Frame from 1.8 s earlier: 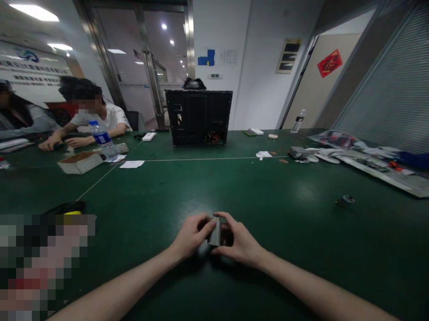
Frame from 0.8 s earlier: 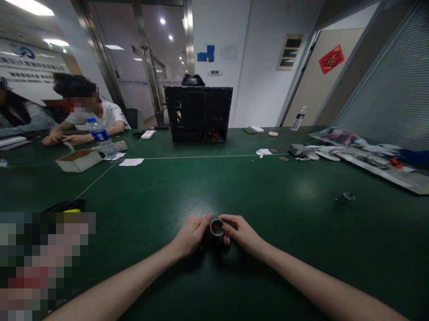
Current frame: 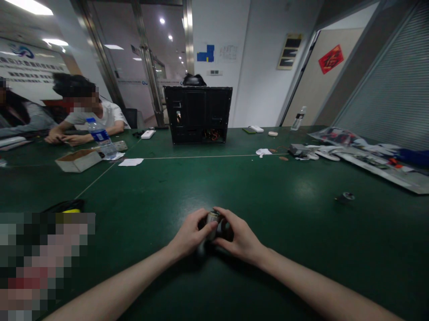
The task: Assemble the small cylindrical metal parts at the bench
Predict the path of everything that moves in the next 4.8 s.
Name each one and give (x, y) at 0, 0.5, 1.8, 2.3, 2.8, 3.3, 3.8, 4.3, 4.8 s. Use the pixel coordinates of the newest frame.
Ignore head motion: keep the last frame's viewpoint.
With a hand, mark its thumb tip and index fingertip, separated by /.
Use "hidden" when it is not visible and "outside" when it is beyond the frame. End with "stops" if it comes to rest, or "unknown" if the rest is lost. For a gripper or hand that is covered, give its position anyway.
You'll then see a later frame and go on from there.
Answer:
left hand: (217, 222)/(213, 226) (214, 216)/(213, 236) (216, 222)/(218, 233) (213, 218)/(219, 244) (213, 220)/(208, 236) (218, 228)/(218, 238) (213, 219)/(217, 243) (215, 223)/(218, 235) (221, 235)/(219, 229)
right hand: (216, 242)/(214, 211) (215, 242)/(213, 219) (215, 245)/(214, 211) (220, 226)/(214, 225) (215, 235)/(216, 211) (216, 251)/(211, 215) (219, 235)/(213, 226) (215, 246)/(216, 214) (220, 234)/(214, 221)

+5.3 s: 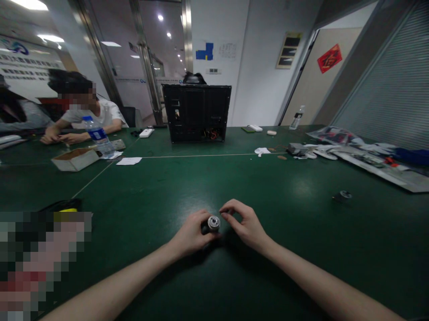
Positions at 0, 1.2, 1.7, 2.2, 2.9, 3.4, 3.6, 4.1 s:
large hollow metal cylinder: (213, 225) (229, 212) (320, 223) (409, 234) stops
tiny metal insert: (221, 212) (219, 226) (219, 226) (219, 226) (214, 222) stops
left hand: (219, 235)/(216, 229) (197, 207)/(207, 211) (198, 207)/(208, 212) (198, 207)/(209, 213) (200, 207)/(210, 215) stops
right hand: (222, 216)/(220, 216) (226, 219)/(226, 208) unknown

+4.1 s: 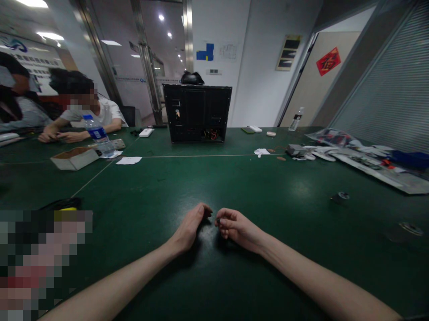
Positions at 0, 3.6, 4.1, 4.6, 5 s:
short metal cylinder with side pin: (340, 197) (340, 197) (321, 191) (305, 185) (213, 221)

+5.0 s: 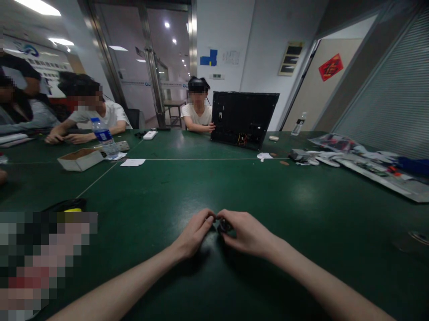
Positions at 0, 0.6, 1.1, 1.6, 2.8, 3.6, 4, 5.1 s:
short metal cylinder with side pin: (225, 226) (219, 233) (216, 226) (219, 229) (224, 224) (226, 224) (227, 221) (225, 230)
left hand: (214, 216)/(217, 224) (224, 245)/(222, 225) (221, 234)/(220, 221) (220, 226)/(216, 230) (217, 224)/(218, 221) (217, 231)/(221, 222) (217, 227)/(218, 222) (219, 223)/(217, 229)
right hand: (225, 235)/(217, 223) (223, 248)/(212, 229) (223, 241)/(217, 216) (222, 243)/(216, 217) (225, 228)/(221, 218) (226, 236)/(222, 218) (225, 236)/(222, 214) (224, 243)/(217, 220)

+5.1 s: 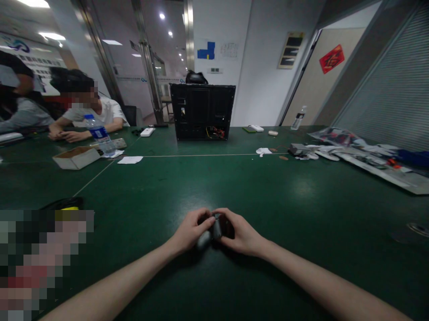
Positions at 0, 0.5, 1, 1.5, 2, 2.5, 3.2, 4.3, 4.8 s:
short metal cylinder with side pin: (217, 226) (218, 227) (220, 218) (220, 219) (221, 218) (219, 219) (222, 219) (219, 223) (219, 227)
left hand: (215, 219)/(213, 225) (216, 220)/(216, 228) (211, 212)/(215, 219) (217, 222)/(218, 218) (217, 223)/(219, 216) (209, 215)/(217, 217) (211, 219)/(219, 215) (215, 217)/(214, 217) (217, 222)/(214, 223)
right hand: (220, 239)/(213, 216) (219, 244)/(214, 218) (220, 230)/(218, 210) (220, 230)/(218, 211) (220, 230)/(220, 210) (219, 234)/(216, 211) (222, 223)/(219, 217) (221, 235)/(216, 212) (221, 241)/(214, 217)

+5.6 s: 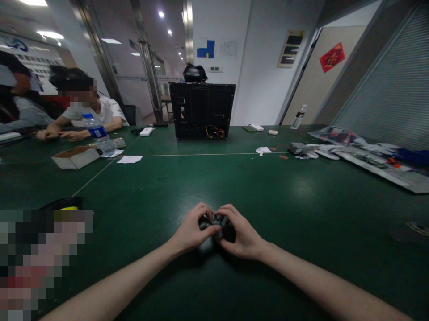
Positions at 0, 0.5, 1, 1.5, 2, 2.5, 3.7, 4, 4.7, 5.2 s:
left hand: (218, 227)/(213, 224) (217, 225)/(222, 227) (217, 220)/(225, 225) (215, 218)/(215, 224) (213, 219)/(221, 225) (214, 217)/(219, 221) (219, 230)/(220, 222) (219, 229)/(219, 224) stops
right hand: (223, 239)/(215, 218) (222, 239)/(215, 216) (222, 238)/(215, 216) (222, 236)/(215, 215) (222, 239)/(214, 216) (223, 238)/(214, 216) (223, 238)/(214, 216) (224, 237)/(213, 218) (221, 232)/(216, 226) (224, 221)/(221, 220)

